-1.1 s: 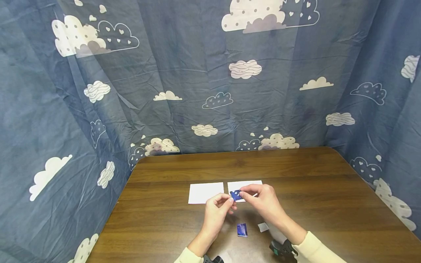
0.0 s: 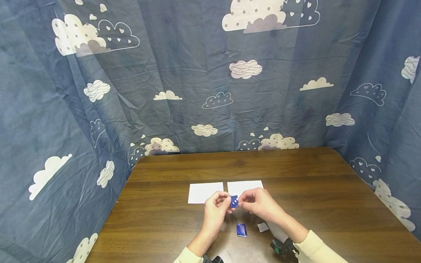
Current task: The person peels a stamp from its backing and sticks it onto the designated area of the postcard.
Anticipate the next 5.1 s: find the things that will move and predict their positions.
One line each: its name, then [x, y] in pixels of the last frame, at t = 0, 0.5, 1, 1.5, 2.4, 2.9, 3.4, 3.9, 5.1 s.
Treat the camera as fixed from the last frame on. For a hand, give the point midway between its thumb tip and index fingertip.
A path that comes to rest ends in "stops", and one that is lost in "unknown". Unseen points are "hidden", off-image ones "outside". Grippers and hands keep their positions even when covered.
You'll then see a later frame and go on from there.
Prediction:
blue stamp with white spots: [234, 202] [235, 202] [235, 200] [237, 201] [237, 204] [238, 203] [246, 184] [252, 179] [257, 183]
left hand: [237, 196] [238, 196] [239, 196] [241, 199] [240, 202] [239, 197] [249, 185] [254, 176] [257, 182]
right hand: [245, 204] [244, 201] [244, 199] [245, 198] [245, 201] [247, 202] [255, 184] [261, 179] [268, 184]

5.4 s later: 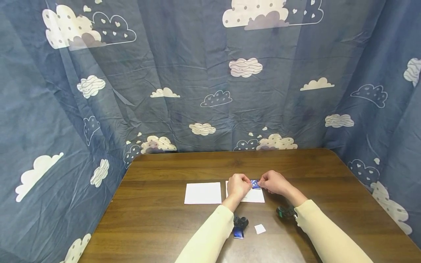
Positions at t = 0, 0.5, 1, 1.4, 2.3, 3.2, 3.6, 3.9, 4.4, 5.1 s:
left hand: [255, 183] [255, 183] [257, 182] [257, 183] [258, 183] [257, 184] [257, 181] [253, 185] [239, 203] [238, 226]
right hand: [266, 184] [266, 185] [266, 185] [266, 185] [266, 183] [269, 187] [268, 185] [264, 188] [252, 200] [244, 230]

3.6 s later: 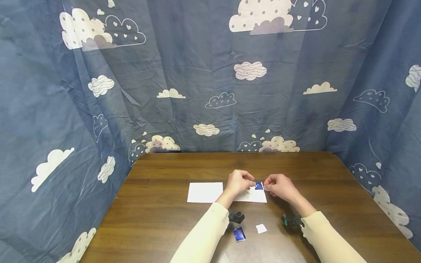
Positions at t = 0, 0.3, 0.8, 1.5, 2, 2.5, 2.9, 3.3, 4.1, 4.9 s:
glossy blue stamp: [239, 235] [239, 235] [239, 235] [239, 234] [239, 234] [239, 233] [239, 234] [238, 232] [238, 221] [235, 213]
left hand: [259, 182] [255, 185] [242, 202] [240, 225] [241, 227] [241, 230] [240, 228] [240, 226] [241, 217] [240, 210]
right hand: [270, 186] [266, 189] [254, 200] [246, 229] [245, 232] [247, 231] [246, 229] [245, 227] [245, 217] [243, 212]

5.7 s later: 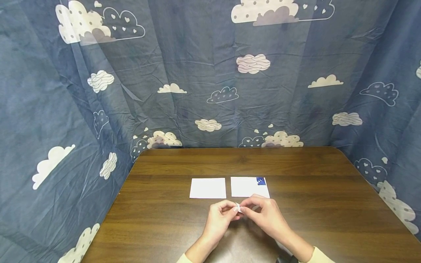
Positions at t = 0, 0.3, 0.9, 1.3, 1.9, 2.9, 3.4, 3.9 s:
glossy blue stamp: [238, 208] [239, 209] [239, 206] [236, 203] [234, 202] stops
small white backing paper: hidden [241, 209] [246, 205] [245, 206] [244, 215] [246, 228] stops
left hand: [245, 207] [245, 207] [241, 205] [238, 203] [236, 202] stops
right hand: [246, 207] [247, 206] [252, 202] [253, 203] [251, 211] [253, 223] [253, 224] [252, 219]

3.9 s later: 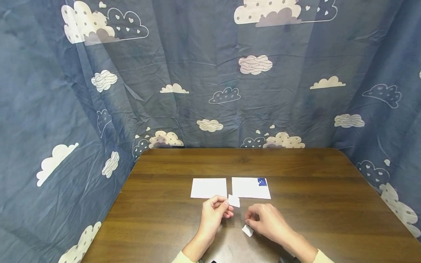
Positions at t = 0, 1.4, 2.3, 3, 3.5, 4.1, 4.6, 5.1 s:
glossy blue stamp: [234, 201] [234, 203] [232, 198] [230, 201] [224, 192] [221, 180] stops
left hand: [236, 200] [236, 202] [235, 201] [233, 201] [226, 190] [223, 177] stops
right hand: [253, 219] [246, 203] [243, 198] [238, 199] [234, 191] [232, 181] stops

